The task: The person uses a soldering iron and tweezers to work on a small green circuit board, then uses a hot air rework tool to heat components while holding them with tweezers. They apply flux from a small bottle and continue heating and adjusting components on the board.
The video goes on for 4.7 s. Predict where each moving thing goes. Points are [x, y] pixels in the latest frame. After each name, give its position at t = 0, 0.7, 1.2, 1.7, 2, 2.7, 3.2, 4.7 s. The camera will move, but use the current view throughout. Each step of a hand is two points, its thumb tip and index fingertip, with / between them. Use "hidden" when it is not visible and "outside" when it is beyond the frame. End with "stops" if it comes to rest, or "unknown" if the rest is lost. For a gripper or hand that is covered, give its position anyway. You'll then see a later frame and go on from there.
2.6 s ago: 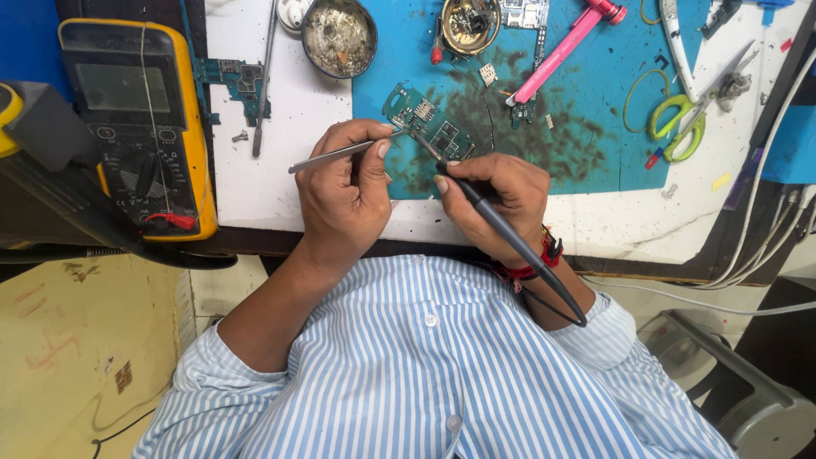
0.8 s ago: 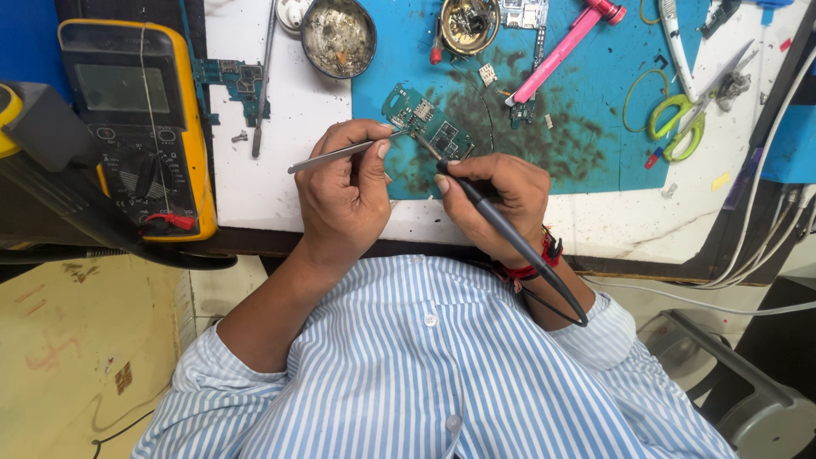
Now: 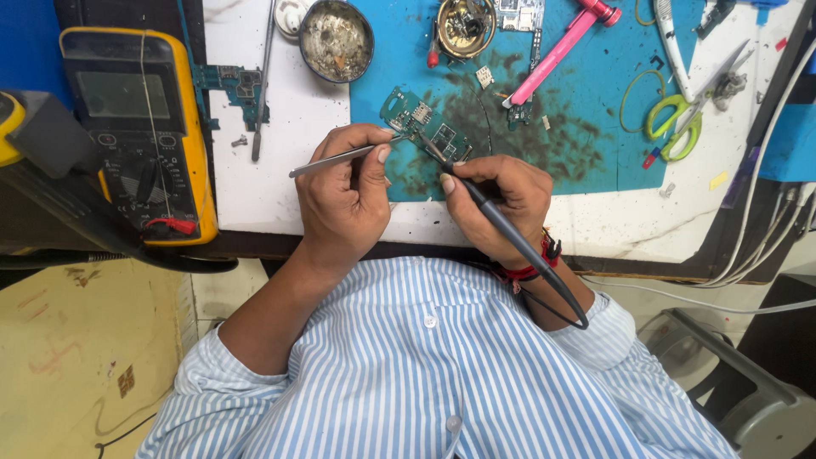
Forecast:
black soldering iron: [496, 217] [500, 219] [502, 221] [501, 220] [500, 219] [487, 196] [491, 198] [502, 216]
metal tweezers: [345, 156] [351, 156] [352, 158] [352, 158] [352, 158] [337, 166] [356, 168] [357, 158]
small green circuit board: [426, 125] [426, 125] [426, 125] [426, 125] [426, 125] [427, 146] [433, 136] [426, 126]
right hand: [449, 177]/[460, 167] [454, 177]/[464, 169] [455, 179]/[466, 172] [455, 177]/[468, 169] [457, 178]/[467, 169] [468, 146]/[463, 122] [467, 150]/[478, 122] [454, 178]/[464, 169]

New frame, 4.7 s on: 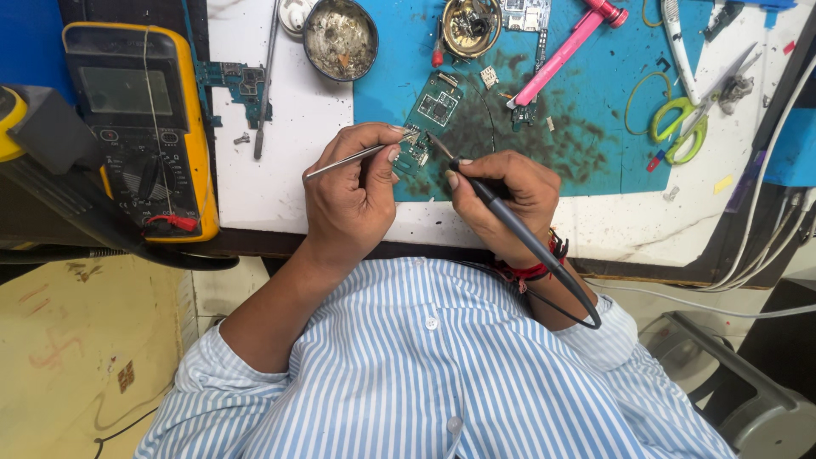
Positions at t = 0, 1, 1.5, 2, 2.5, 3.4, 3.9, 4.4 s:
right hand: [457, 176]/[467, 168] [456, 179]/[461, 168] [455, 179]/[462, 169] [454, 179]/[461, 169] [457, 178]/[464, 168] [470, 170]/[486, 159] [467, 170]/[479, 166] [464, 164]/[472, 165]

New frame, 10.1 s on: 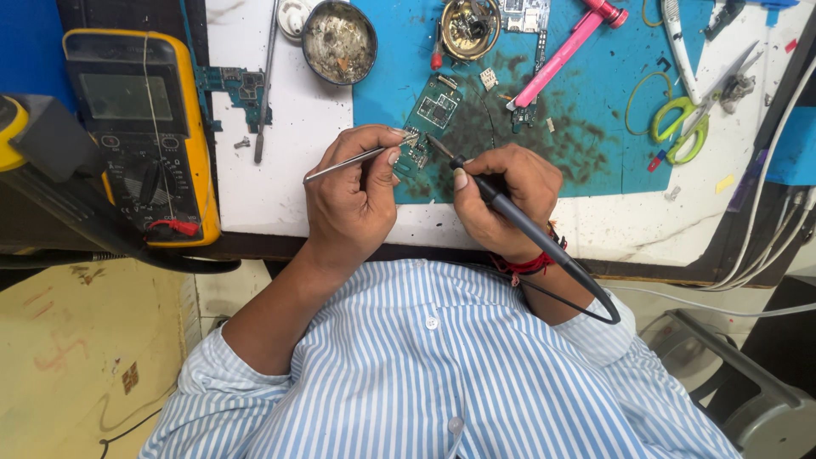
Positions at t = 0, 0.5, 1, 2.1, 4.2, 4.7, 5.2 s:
metal tweezers: [358, 157] [358, 158] [359, 157] [358, 157] [253, 297] [312, 345] [324, 265]
left hand: [392, 147]/[395, 136] [392, 147]/[395, 136] [393, 147]/[396, 135] [392, 147]/[395, 136] [290, 285]/[282, 264] [362, 337]/[347, 315] [374, 261]/[361, 240]

